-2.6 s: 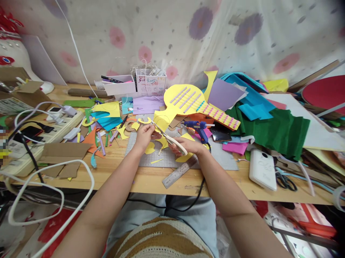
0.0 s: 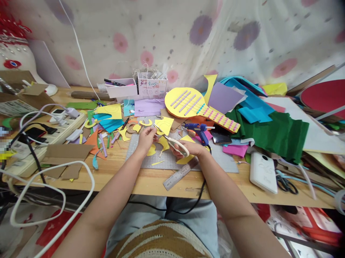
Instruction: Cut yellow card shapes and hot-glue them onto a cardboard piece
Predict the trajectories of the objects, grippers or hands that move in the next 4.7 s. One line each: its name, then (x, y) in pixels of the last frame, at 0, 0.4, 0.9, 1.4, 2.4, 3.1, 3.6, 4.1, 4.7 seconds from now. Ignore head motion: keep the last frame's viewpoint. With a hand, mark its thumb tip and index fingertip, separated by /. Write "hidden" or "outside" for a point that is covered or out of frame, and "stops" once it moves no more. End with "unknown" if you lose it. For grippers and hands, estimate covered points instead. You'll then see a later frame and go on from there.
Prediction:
yellow card piece with curved cutouts: (164, 125) (165, 124) (165, 124) (165, 122) (163, 122) (161, 120) (159, 120) stops

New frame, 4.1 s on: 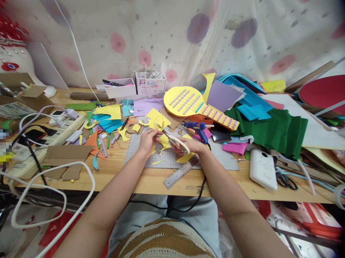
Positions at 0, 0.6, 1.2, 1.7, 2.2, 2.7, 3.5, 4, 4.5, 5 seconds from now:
white-handled scissors: (174, 139) (175, 140) (176, 139) (176, 139) (177, 139) (178, 138) (178, 138) (177, 137) (176, 138) (182, 139)
yellow card piece with curved cutouts: (157, 120) (157, 122) (159, 122) (158, 122) (157, 123) (157, 124) (155, 124) (155, 124) (153, 125) (157, 128)
left hand: (159, 129)/(159, 133) (156, 127)/(156, 131) (159, 128)/(157, 134) (158, 128)/(157, 134) (158, 129)/(158, 134) (160, 131)/(160, 135) (161, 130)/(160, 135) (161, 130)/(159, 134) (161, 131)/(162, 134) (150, 121)/(143, 132)
right hand: (174, 146)/(176, 147) (174, 147)/(177, 147) (175, 147)/(176, 147) (175, 147)/(176, 146) (178, 144)/(176, 148) (180, 144)/(177, 148) (178, 142)/(176, 147) (178, 143)/(177, 147) (176, 144)/(177, 146) (181, 142)/(181, 147)

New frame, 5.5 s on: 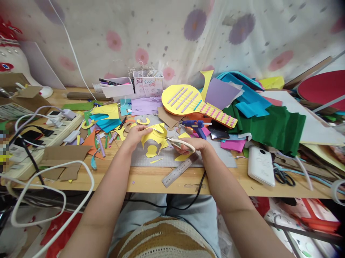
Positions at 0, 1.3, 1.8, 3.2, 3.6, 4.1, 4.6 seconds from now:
left hand: (155, 130)/(151, 131) (154, 128)/(147, 129) (154, 127)/(148, 129) (155, 129)/(149, 127) (154, 136)/(148, 127) stops

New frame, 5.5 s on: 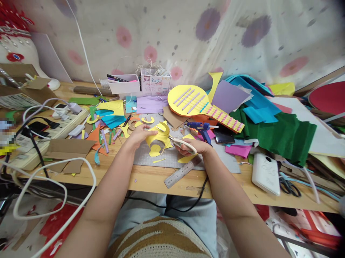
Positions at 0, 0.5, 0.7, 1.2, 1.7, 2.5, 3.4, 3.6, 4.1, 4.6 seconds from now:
yellow card piece with curved cutouts: (159, 133) (159, 135) (160, 135) (160, 137) (162, 138) (161, 137) (158, 133) (155, 126) (154, 138) (158, 135)
left hand: (159, 133)/(151, 128) (161, 134)/(152, 129) (162, 135)/(153, 129) (164, 136)/(154, 130) (166, 137)/(156, 131) (166, 137)/(156, 131) (155, 128)/(145, 124) (151, 126)/(143, 120) (148, 134)/(150, 125) (150, 129)/(148, 118)
right hand: (181, 146)/(181, 149) (182, 148)/(180, 149) (184, 149)/(181, 150) (182, 146)/(180, 149) (182, 146)/(180, 149) (180, 146)/(181, 148) (182, 143)/(184, 146) (181, 143)/(183, 144) (181, 144)/(182, 147) (172, 150)/(178, 148)

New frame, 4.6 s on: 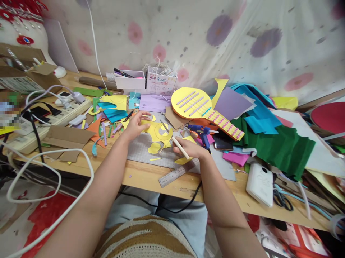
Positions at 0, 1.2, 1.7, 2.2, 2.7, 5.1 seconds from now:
yellow card piece with curved cutouts: (158, 133) (161, 135) (161, 135) (161, 136) (161, 135) (162, 116)
left hand: (150, 126)/(150, 116) (156, 130)/(156, 119) (156, 129)/(156, 119) (156, 130)/(156, 119) (156, 130)/(155, 119) (159, 121)/(155, 121)

